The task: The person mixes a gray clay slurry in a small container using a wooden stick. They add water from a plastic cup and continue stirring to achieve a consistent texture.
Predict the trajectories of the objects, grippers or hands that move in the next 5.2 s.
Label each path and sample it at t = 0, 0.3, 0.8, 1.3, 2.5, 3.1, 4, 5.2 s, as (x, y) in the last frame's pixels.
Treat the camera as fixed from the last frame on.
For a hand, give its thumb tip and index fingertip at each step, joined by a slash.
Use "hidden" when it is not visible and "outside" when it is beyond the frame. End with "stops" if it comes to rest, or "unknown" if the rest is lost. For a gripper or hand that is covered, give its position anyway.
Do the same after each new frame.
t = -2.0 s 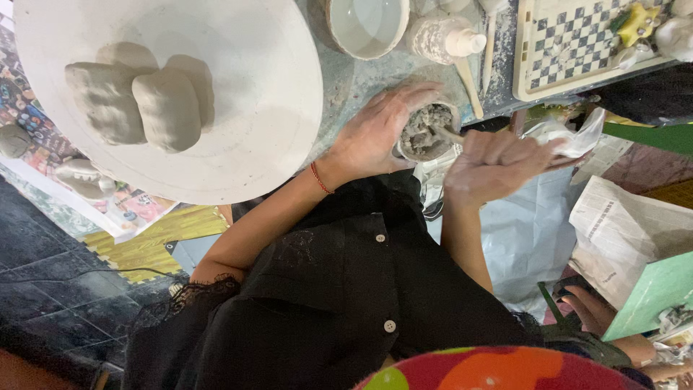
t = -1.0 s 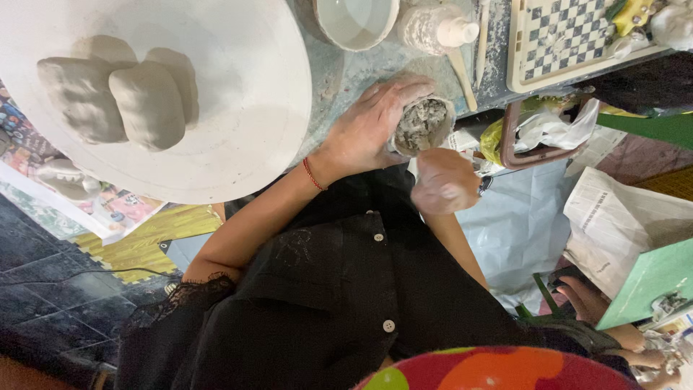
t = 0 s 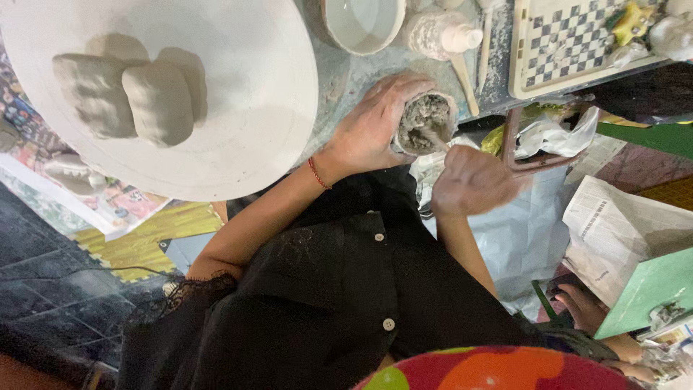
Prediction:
wooden stirring stick: (436, 141) (427, 143) (441, 142) (426, 146) (431, 125) (453, 146) (474, 133) (436, 133)
left hand: (423, 158)/(426, 83) (419, 160)/(431, 84) (418, 159)/(429, 81) (415, 164)/(429, 80) (423, 157)/(430, 79) (422, 159)/(430, 79) (416, 160)/(435, 85) (425, 157)/(440, 85)
right hand: (531, 190)/(481, 186) (472, 198)/(442, 191) (479, 214)/(453, 201) (407, 189)/(422, 201) (482, 154)/(449, 164) (559, 185)/(505, 196) (569, 138)/(531, 142) (462, 179)/(447, 174)

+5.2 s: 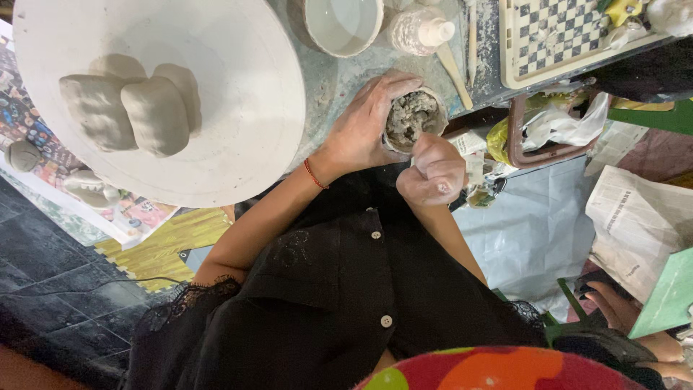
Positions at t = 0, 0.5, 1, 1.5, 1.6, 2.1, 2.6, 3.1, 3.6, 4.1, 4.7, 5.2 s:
wooden stirring stick: (418, 130) (431, 132) (433, 131) (428, 130) (433, 131) (429, 126) (426, 126) (424, 128) (436, 127) (432, 125) (450, 113) (455, 113)
left hand: (413, 154)/(416, 81) (416, 151)/(414, 78) (417, 151)/(417, 80) (415, 151)/(417, 81) (414, 152)/(418, 83) (418, 151)/(418, 81) (419, 151)/(418, 84) (417, 154)/(419, 86) (416, 152)/(423, 79) (420, 152)/(426, 78) (424, 148)/(434, 76) (421, 150)/(431, 73)
right hand: (446, 174)/(434, 170) (502, 185)/(474, 171) (485, 190)/(458, 174) (461, 186)/(448, 174) (486, 188)/(458, 174) (478, 186)/(453, 167) (458, 177)/(437, 163) (483, 156)/(452, 154) (504, 168)/(477, 167) (501, 158)/(459, 157) (519, 182)/(471, 158) (549, 163)/(495, 161)

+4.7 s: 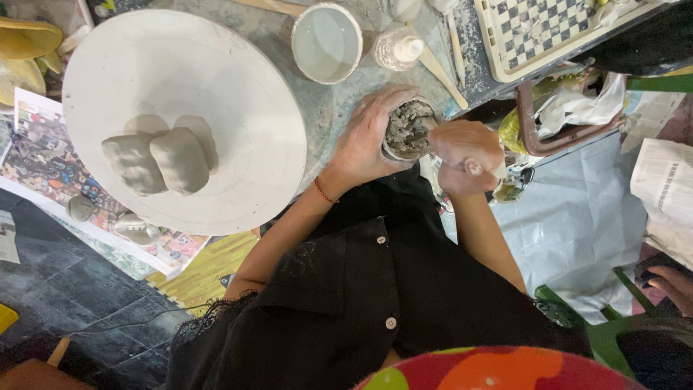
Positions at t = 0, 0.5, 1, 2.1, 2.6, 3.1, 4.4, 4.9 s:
wooden stirring stick: (430, 125) (439, 123) (427, 145) (416, 141) (415, 144) (427, 144) (405, 138) (424, 138)
right hand: (499, 183)/(460, 163) (534, 160)/(486, 163) (473, 179)/(458, 176) (472, 176)/(452, 183) (492, 191)/(450, 182) (514, 154)/(482, 161) (440, 163)/(435, 174) (518, 165)/(473, 174)

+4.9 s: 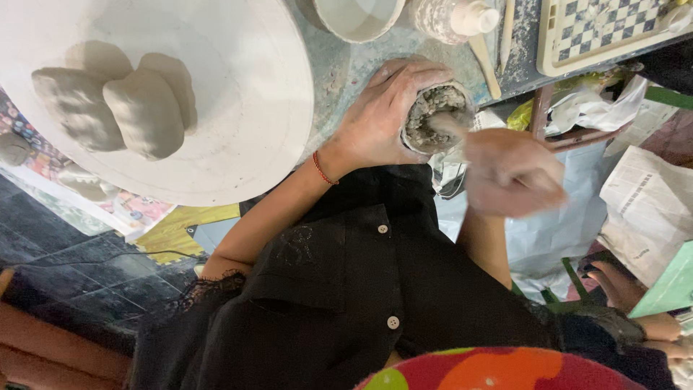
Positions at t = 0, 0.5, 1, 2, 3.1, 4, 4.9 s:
wooden stirring stick: (455, 129) (469, 148) (455, 135) (473, 136) (466, 135) (457, 142) (455, 145)
right hand: (563, 182)/(502, 179) (571, 229)/(504, 226) (515, 198)/(484, 199) (569, 225)/(510, 201) (538, 213)/(490, 202) (488, 168)/(478, 165) (474, 171)/(477, 160)

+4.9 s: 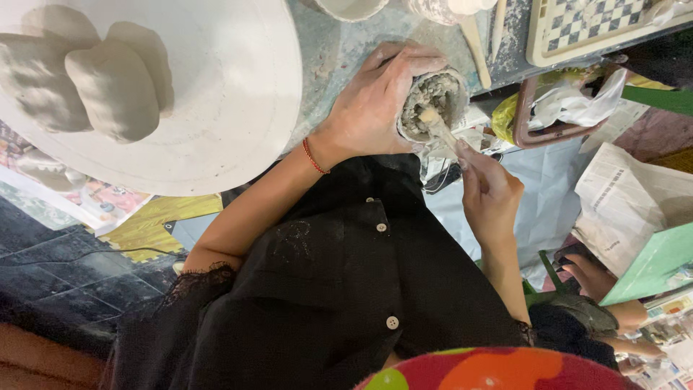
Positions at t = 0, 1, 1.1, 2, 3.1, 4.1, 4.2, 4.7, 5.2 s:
wooden stirring stick: (446, 135) (462, 144) (443, 130) (447, 130) (453, 137) (451, 133) (458, 139) (481, 137) (454, 134)
left hand: (435, 138)/(440, 59) (430, 140)/(436, 54) (428, 143)/(438, 56) (430, 140)/(435, 56) (423, 141)/(434, 57) (424, 138)/(432, 51) (425, 137)/(432, 53) (431, 135)/(430, 45) (421, 135)/(433, 50)
right hand: (464, 162)/(468, 150) (476, 164)/(482, 156) (458, 153)/(464, 143) (461, 147)/(462, 136) (457, 146)/(464, 153) (459, 149)/(461, 141) (465, 154)/(465, 148) (481, 164)/(495, 148) (459, 149)/(462, 153)

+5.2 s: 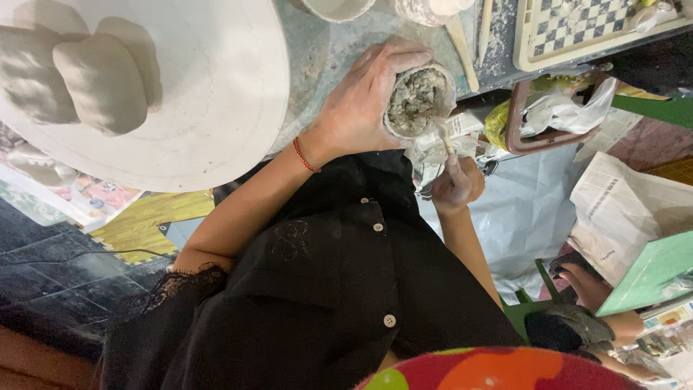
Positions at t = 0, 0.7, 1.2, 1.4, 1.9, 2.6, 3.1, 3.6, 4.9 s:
wooden stirring stick: (446, 140) (439, 119) (444, 140) (466, 145) (464, 150) (407, 76) (442, 95) (451, 116) (459, 130)
right hand: (452, 155)/(454, 158) (433, 142)/(438, 140) (452, 171)/(450, 157) (467, 170)/(472, 156) (461, 173)/(484, 170) (464, 102)/(431, 77) (472, 113)/(462, 99) (465, 124)/(471, 115) (471, 142)/(481, 136)

